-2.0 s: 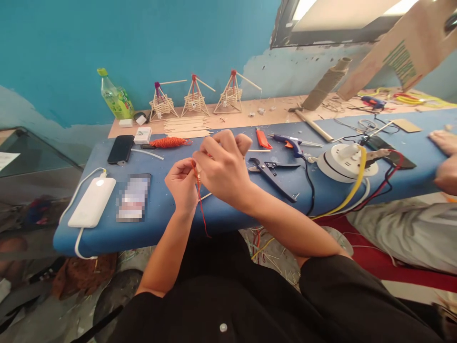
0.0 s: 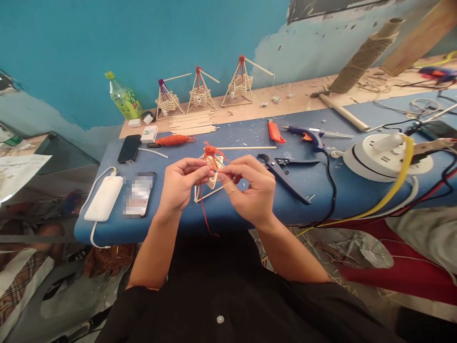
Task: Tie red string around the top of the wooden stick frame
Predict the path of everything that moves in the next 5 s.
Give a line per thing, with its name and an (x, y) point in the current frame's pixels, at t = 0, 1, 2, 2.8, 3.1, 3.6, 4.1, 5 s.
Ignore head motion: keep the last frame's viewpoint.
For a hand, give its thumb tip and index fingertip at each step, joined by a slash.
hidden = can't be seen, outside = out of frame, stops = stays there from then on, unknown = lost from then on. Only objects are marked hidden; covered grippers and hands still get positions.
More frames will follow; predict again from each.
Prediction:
red string: (201, 186) (201, 180) (200, 178) (201, 180) (200, 180) (199, 181) (199, 181) (194, 180)
left hand: (215, 167)/(206, 165) (210, 164)/(207, 159) (206, 157)/(206, 158) (209, 158)/(202, 158) (209, 159)/(200, 159) (210, 160)/(200, 159) (209, 159)/(200, 160) (201, 156)/(191, 149)
right hand: (220, 172)/(218, 174) (223, 156)/(215, 156) (214, 158)/(209, 160) (211, 156)/(207, 156) (211, 157)/(207, 158) (217, 159)/(217, 162) (214, 158)/(204, 157) (227, 152)/(226, 156)

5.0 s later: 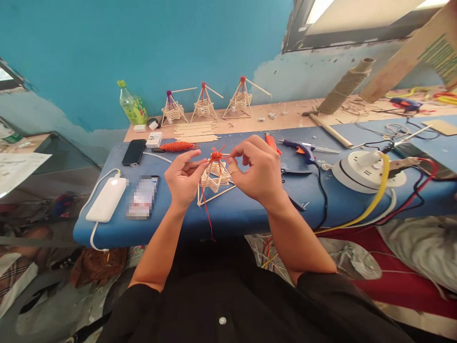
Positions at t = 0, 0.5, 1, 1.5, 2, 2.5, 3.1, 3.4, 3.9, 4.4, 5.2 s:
red string: (201, 183) (202, 186) (201, 187) (211, 194) (213, 187) (203, 183) (207, 174) (208, 174) (206, 173) (205, 173) (200, 168)
left hand: (209, 162)/(200, 155) (204, 158)/(205, 161) (198, 161)/(200, 166) (221, 179)/(216, 185) (215, 174)/(210, 180) (203, 160)/(201, 166) (212, 151)/(210, 152) (216, 154)/(210, 150) (220, 151)/(202, 135) (220, 154)/(203, 139) (210, 138)/(206, 122)
right hand: (233, 159)/(232, 162) (244, 156)/(245, 162) (250, 158)/(251, 163) (229, 187)/(228, 189) (230, 176)/(229, 179) (233, 156)/(232, 159) (224, 151)/(221, 151) (219, 152)/(219, 148) (219, 152)/(212, 156) stops

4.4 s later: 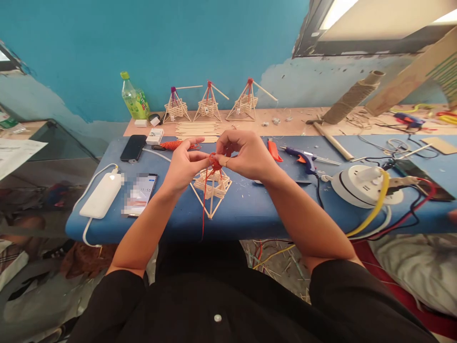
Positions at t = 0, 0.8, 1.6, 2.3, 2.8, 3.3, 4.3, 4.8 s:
red string: (206, 177) (201, 172) (231, 172) (229, 171) (233, 171) (227, 173) (224, 171) (224, 171)
left hand: (223, 159)/(205, 141) (214, 142)/(211, 126) (216, 154)/(218, 155) (216, 153)/(217, 156) (217, 153)/(216, 155) (219, 153)/(216, 154) (218, 156)/(210, 154) (216, 158)/(219, 155)

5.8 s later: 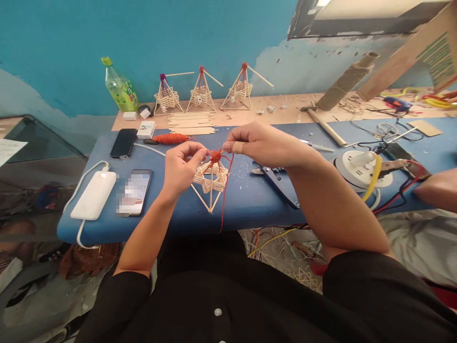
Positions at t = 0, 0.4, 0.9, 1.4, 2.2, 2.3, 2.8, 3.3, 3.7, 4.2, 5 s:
red string: (231, 165) (237, 171) (230, 177) (225, 187) (220, 182) (220, 182) (241, 176) (238, 163) (234, 163) (230, 165) (227, 176)
left hand: (207, 149)/(207, 154) (191, 148)/(190, 152) (207, 135)/(201, 142) (218, 125)/(210, 134) (219, 121)/(210, 132) (217, 123)/(211, 133) (229, 140)/(229, 144) (225, 153)/(234, 134) (226, 153)/(226, 124) (223, 154)/(224, 125) (212, 149)/(223, 127)
right hand: (220, 147)/(230, 156) (229, 160)/(238, 167) (232, 167)/(232, 164) (227, 179)/(224, 181) (219, 179)/(217, 187) (219, 179)/(217, 187) (243, 165)/(230, 168) (237, 144)/(232, 147) (228, 148)/(222, 150) (223, 152)/(221, 154) (224, 148)/(221, 155)

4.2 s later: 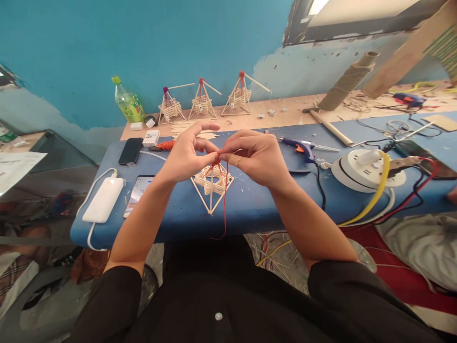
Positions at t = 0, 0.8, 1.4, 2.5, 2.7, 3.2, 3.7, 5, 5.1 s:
red string: (227, 168) (224, 178) (222, 176) (237, 179) (235, 179) (223, 178) (223, 178) (217, 177) (216, 177)
left hand: (220, 157)/(220, 131) (209, 153)/(219, 132) (216, 159)/(222, 143) (211, 153)/(208, 143) (210, 152)/(202, 146) (206, 148)/(191, 152) (206, 148)/(194, 153) (213, 181)/(205, 181) (213, 181)/(204, 181)
right hand: (220, 156)/(218, 157) (220, 151)/(218, 158) (216, 155)/(221, 162) (243, 173)/(238, 178) (238, 176)/(238, 183) (227, 184)/(226, 191) (226, 186)/(226, 192) (215, 183)/(219, 184) (212, 181)/(219, 183)

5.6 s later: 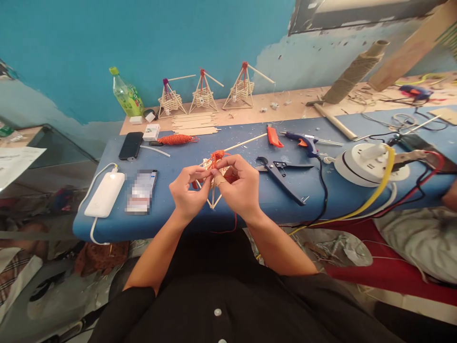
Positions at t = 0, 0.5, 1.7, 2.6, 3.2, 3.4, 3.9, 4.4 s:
left hand: (212, 174)/(203, 172) (217, 163)/(204, 179) (216, 160)/(212, 167) (206, 166)/(209, 162) (212, 162)/(214, 163) (213, 157)/(215, 165) (216, 155)/(212, 166) (205, 173)/(212, 166)
right hand: (213, 171)/(218, 170) (214, 176)/(209, 171) (215, 167)/(216, 169) (217, 168)/(216, 168) (214, 167)/(211, 169) (214, 170)/(210, 170) (216, 165)/(216, 162) (211, 168)/(211, 163)

